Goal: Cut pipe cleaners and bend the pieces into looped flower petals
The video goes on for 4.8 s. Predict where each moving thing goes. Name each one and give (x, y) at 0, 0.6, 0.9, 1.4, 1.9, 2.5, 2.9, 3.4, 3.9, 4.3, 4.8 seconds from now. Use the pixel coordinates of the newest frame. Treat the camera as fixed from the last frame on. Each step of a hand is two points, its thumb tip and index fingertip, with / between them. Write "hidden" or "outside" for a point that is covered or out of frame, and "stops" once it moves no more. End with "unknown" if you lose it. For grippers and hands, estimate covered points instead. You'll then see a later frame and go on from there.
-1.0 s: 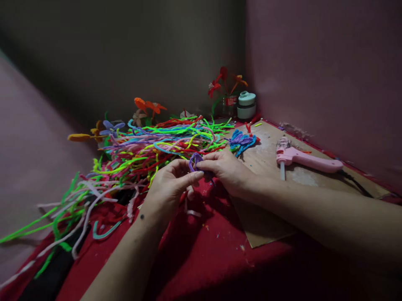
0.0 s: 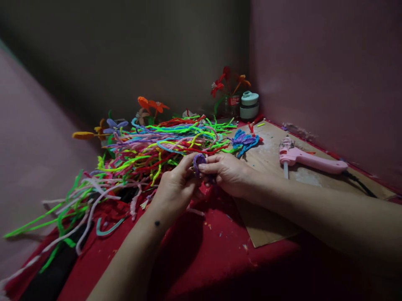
purple looped pipe cleaner petal: (199, 162) (201, 161) (201, 160) (201, 164) (203, 163) (192, 162) (192, 159) (195, 155) (198, 157) (199, 155) (190, 155)
left hand: (204, 178)/(204, 158) (206, 185)/(204, 178) (202, 171)/(201, 177) (202, 171)/(201, 179) (199, 173)/(198, 180) (190, 168)/(189, 174) (189, 167)/(190, 172) (191, 167)/(191, 171) (194, 169)/(195, 173) (193, 167)/(193, 172) (184, 165)/(186, 169)
right hand: (198, 170)/(200, 172) (198, 164)/(203, 167) (198, 165)/(202, 170) (199, 167)/(204, 174) (204, 175)/(205, 179) (196, 172)/(199, 177) (196, 178)/(200, 177) (196, 164)/(195, 163) (196, 168)/(195, 168) (198, 166)/(200, 160) (196, 171)/(189, 172)

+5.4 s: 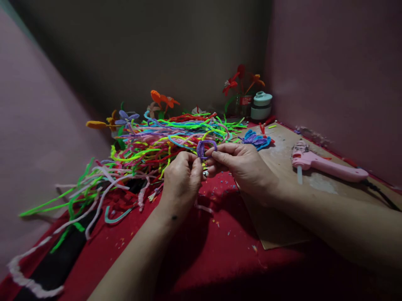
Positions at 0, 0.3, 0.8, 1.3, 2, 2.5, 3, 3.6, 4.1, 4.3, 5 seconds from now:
purple looped pipe cleaner petal: (206, 149) (206, 149) (206, 150) (209, 151) (213, 150) (207, 157) (203, 163) (200, 164) (208, 171) (207, 172) (202, 171)
left hand: (199, 161)/(199, 165) (199, 162)/(198, 164) (200, 163)/(200, 165) (204, 164)/(204, 167) (208, 162)/(209, 164) (205, 175)/(202, 181) (201, 187)/(202, 193) (205, 182)/(208, 186) (210, 164)/(204, 173) (210, 165)/(204, 175) (203, 164)/(202, 170)
right hand: (209, 153)/(207, 156) (208, 154)/(207, 157) (206, 157)/(207, 162) (209, 161)/(210, 170) (208, 159)/(211, 165) (207, 171)/(207, 167) (205, 173)/(211, 176) (206, 175)/(207, 175) (210, 171)/(220, 184) (211, 170)/(221, 183) (203, 176)/(206, 183)

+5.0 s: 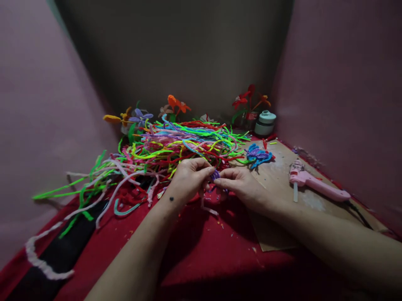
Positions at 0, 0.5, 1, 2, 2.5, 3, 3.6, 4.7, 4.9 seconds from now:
purple looped pipe cleaner petal: (214, 176) (206, 180) (205, 191) (204, 179) (202, 171) (205, 176) (205, 179) (205, 183) (202, 183)
left hand: (216, 170)/(215, 174) (206, 175)/(204, 182) (207, 182)/(208, 187) (206, 170)/(204, 177) (208, 175)/(208, 177) (206, 182)/(209, 185) (206, 186)/(207, 187) (205, 194)/(208, 192) (203, 193)/(207, 192)
right hand: (215, 180)/(217, 187) (203, 189)/(210, 197) (205, 193)/(207, 200) (208, 180)/(208, 183) (210, 176)/(211, 178) (212, 183)/(212, 189) (214, 186)/(213, 192) (213, 192)/(212, 195) (208, 193)/(209, 193)

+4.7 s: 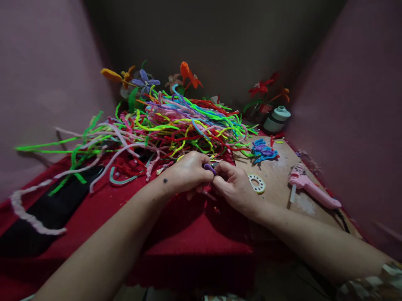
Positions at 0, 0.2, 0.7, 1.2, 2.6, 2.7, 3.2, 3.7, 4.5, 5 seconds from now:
purple looped pipe cleaner petal: (210, 169) (207, 168) (208, 169) (210, 164) (217, 158) (221, 156) (219, 155) (218, 162) (221, 159) (229, 152)
left hand: (208, 180)/(211, 179) (207, 178)/(211, 178) (212, 176)/(211, 179) (214, 172)/(212, 174) (217, 169)/(208, 177) (217, 166)/(209, 174) (214, 160)/(210, 166) (218, 164)/(212, 167) (212, 154)/(210, 163) (228, 174)/(220, 179)
right hand: (215, 179)/(215, 182) (211, 180)/(212, 180) (208, 179)/(213, 186) (210, 177)/(213, 185) (215, 164)/(218, 176) (218, 161)/(219, 172) (219, 161)/(220, 170) (215, 172)/(216, 178) (216, 166)/(217, 172) (222, 156)/(228, 165)

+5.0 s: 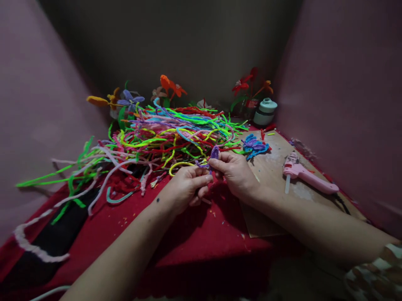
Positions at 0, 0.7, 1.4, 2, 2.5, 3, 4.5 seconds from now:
purple looped pipe cleaner petal: (214, 156) (217, 150) (212, 157) (213, 156) (204, 168) (202, 169) (198, 170)
left hand: (216, 177)/(209, 184) (221, 173)/(218, 179) (207, 165)/(202, 178) (192, 155)/(193, 161) (201, 165)/(199, 169) (204, 168)/(201, 173) (204, 176)/(203, 176)
right hand: (208, 160)/(215, 168) (212, 153)/(218, 161) (206, 163)/(214, 171) (207, 160)/(216, 169) (201, 185)/(199, 183) (200, 183)/(202, 185) (208, 176)/(202, 180)

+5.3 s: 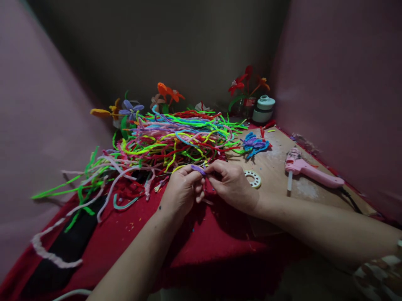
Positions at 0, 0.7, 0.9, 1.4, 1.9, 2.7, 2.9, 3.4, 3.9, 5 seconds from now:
purple looped pipe cleaner petal: (199, 170) (201, 165) (203, 165) (203, 167) (202, 171) (201, 177) (201, 179) (200, 173) (203, 177) (204, 176)
left hand: (206, 176)/(203, 174) (204, 172)/(201, 173) (205, 170)/(201, 172) (206, 170)/(204, 172) (204, 178)/(205, 175) (203, 184)/(202, 183) (203, 186)/(201, 184) (202, 178)/(203, 176) (204, 170)/(201, 177) (201, 167)/(202, 173)
right hand: (209, 176)/(204, 179) (204, 171)/(206, 173) (204, 172)/(208, 174) (205, 175)/(208, 175) (206, 178)/(207, 179) (204, 187)/(205, 183) (204, 191)/(205, 185) (200, 184)/(203, 183) (199, 187)/(201, 186) (200, 181)/(210, 187)

